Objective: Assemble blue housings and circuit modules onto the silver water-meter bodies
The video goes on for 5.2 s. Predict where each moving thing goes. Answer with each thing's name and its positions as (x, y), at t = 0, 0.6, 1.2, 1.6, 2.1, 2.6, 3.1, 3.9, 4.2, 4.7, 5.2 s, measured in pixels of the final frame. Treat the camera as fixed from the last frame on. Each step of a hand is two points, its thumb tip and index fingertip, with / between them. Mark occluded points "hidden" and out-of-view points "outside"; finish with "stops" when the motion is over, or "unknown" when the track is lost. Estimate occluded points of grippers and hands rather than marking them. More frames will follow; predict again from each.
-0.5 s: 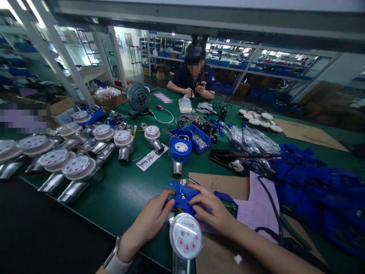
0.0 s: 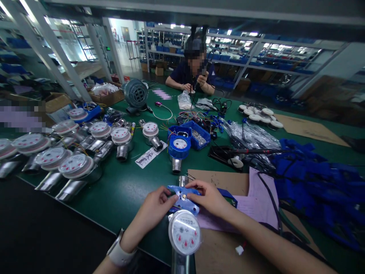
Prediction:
black electric screwdriver: (297, 245) (297, 245) (309, 257) outside outside (364, 233) (262, 198) (244, 159) (239, 159) (233, 159) (269, 146)
left hand: (177, 196)/(172, 197) (183, 197)/(177, 198) (185, 185)/(182, 178) (215, 180)/(216, 182) (217, 183)/(214, 181) (194, 195)/(187, 191) (180, 198)/(180, 196) (178, 189)/(176, 186) (179, 189)/(179, 188) stops
right hand: (187, 196)/(184, 189) (192, 195)/(189, 181) outside/(312, 250) outside unknown

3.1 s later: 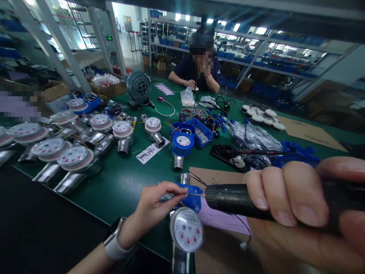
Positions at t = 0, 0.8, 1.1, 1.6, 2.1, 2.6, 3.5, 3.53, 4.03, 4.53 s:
black electric screwdriver: (279, 201) (258, 159) (253, 159) (245, 158) (287, 146) (250, 156) (293, 184) (293, 184) (276, 162) (259, 163)
left hand: (184, 195)/(184, 193) (180, 187)/(178, 183) (181, 186)/(180, 186) (182, 186)/(180, 185) (181, 187)/(179, 186) (183, 189)/(179, 184) (195, 193)/(192, 193) (194, 193)/(191, 193) (194, 256)/(181, 206) (191, 247)/(184, 211)
right hand: (330, 184)/(303, 161) (200, 170)/(204, 158) (190, 175)/(195, 164) (188, 174)/(195, 160) (237, 158)/(237, 145) (228, 156)/(232, 151) (293, 200)/(294, 178) (287, 200)/(288, 178) (217, 178)/(220, 166) (202, 177)/(207, 168)

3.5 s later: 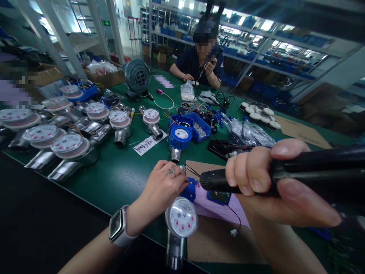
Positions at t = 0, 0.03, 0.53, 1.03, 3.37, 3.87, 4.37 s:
black electric screwdriver: (285, 174) (285, 174) (266, 154) (248, 154) (250, 206) stops
left hand: (191, 183)/(187, 184) (190, 183)/(187, 183) (187, 240)/(177, 195) (185, 232)/(180, 200) unknown
right hand: (288, 180)/(290, 160) (282, 180)/(284, 161) (214, 166)/(218, 154) (200, 165)/(205, 157) unknown

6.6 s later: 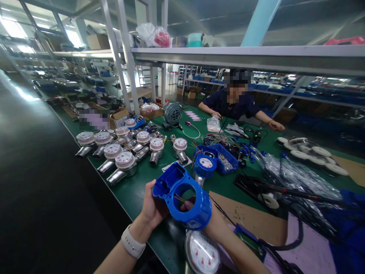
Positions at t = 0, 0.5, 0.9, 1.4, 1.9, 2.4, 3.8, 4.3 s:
blue meter housing: (182, 196) (182, 196) (189, 203) (206, 229) (206, 233) (206, 233) (202, 234) (200, 235)
left hand: (158, 180)/(169, 184) (159, 179)/(169, 184) (169, 176)/(175, 186) (192, 184)/(196, 181) (192, 213)/(199, 217) (180, 195)/(187, 187) (201, 223)/(187, 202) (200, 222)/(190, 209)
right hand: (183, 206)/(183, 207) (182, 205)/(182, 207) (209, 197)/(202, 188) (214, 224)/(209, 188) (214, 233)/(214, 200) (216, 231)/(214, 201) (213, 212)/(207, 204) (300, 249)/(294, 240)

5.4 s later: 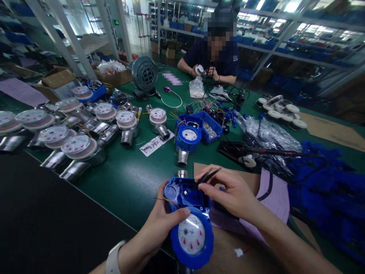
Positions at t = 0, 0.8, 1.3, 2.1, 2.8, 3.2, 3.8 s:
metal tweezers: (208, 177) (195, 186) (196, 186) (203, 179) (197, 187) (196, 184) (198, 182)
right hand: (200, 186)/(196, 183) (192, 193)/(186, 190) (193, 194)/(187, 190) (197, 188)/(193, 184) (194, 193)/(188, 191) (192, 190)/(189, 188) (193, 189)/(190, 187)

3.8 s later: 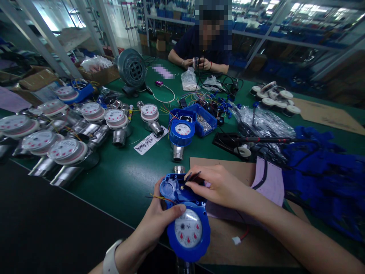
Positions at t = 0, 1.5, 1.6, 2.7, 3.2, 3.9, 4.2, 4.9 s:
silver water meter with white dial: (188, 228) (188, 227) (188, 227) hidden (180, 193) (193, 232) stops
blue meter housing: (185, 214) (186, 213) (186, 214) hidden (181, 191) stops
metal tweezers: (192, 177) (192, 180) (192, 180) (214, 168) stops
black module with coloured wires: hidden hidden hidden (222, 114) (234, 104) (192, 176) (211, 151) (181, 126)
right hand: (188, 185)/(185, 183) (187, 185)/(184, 183) (187, 185)/(184, 183) (221, 117)/(222, 114) (227, 108)/(230, 104) (193, 182)/(197, 172) (204, 165)/(213, 153) (200, 108)/(192, 116)

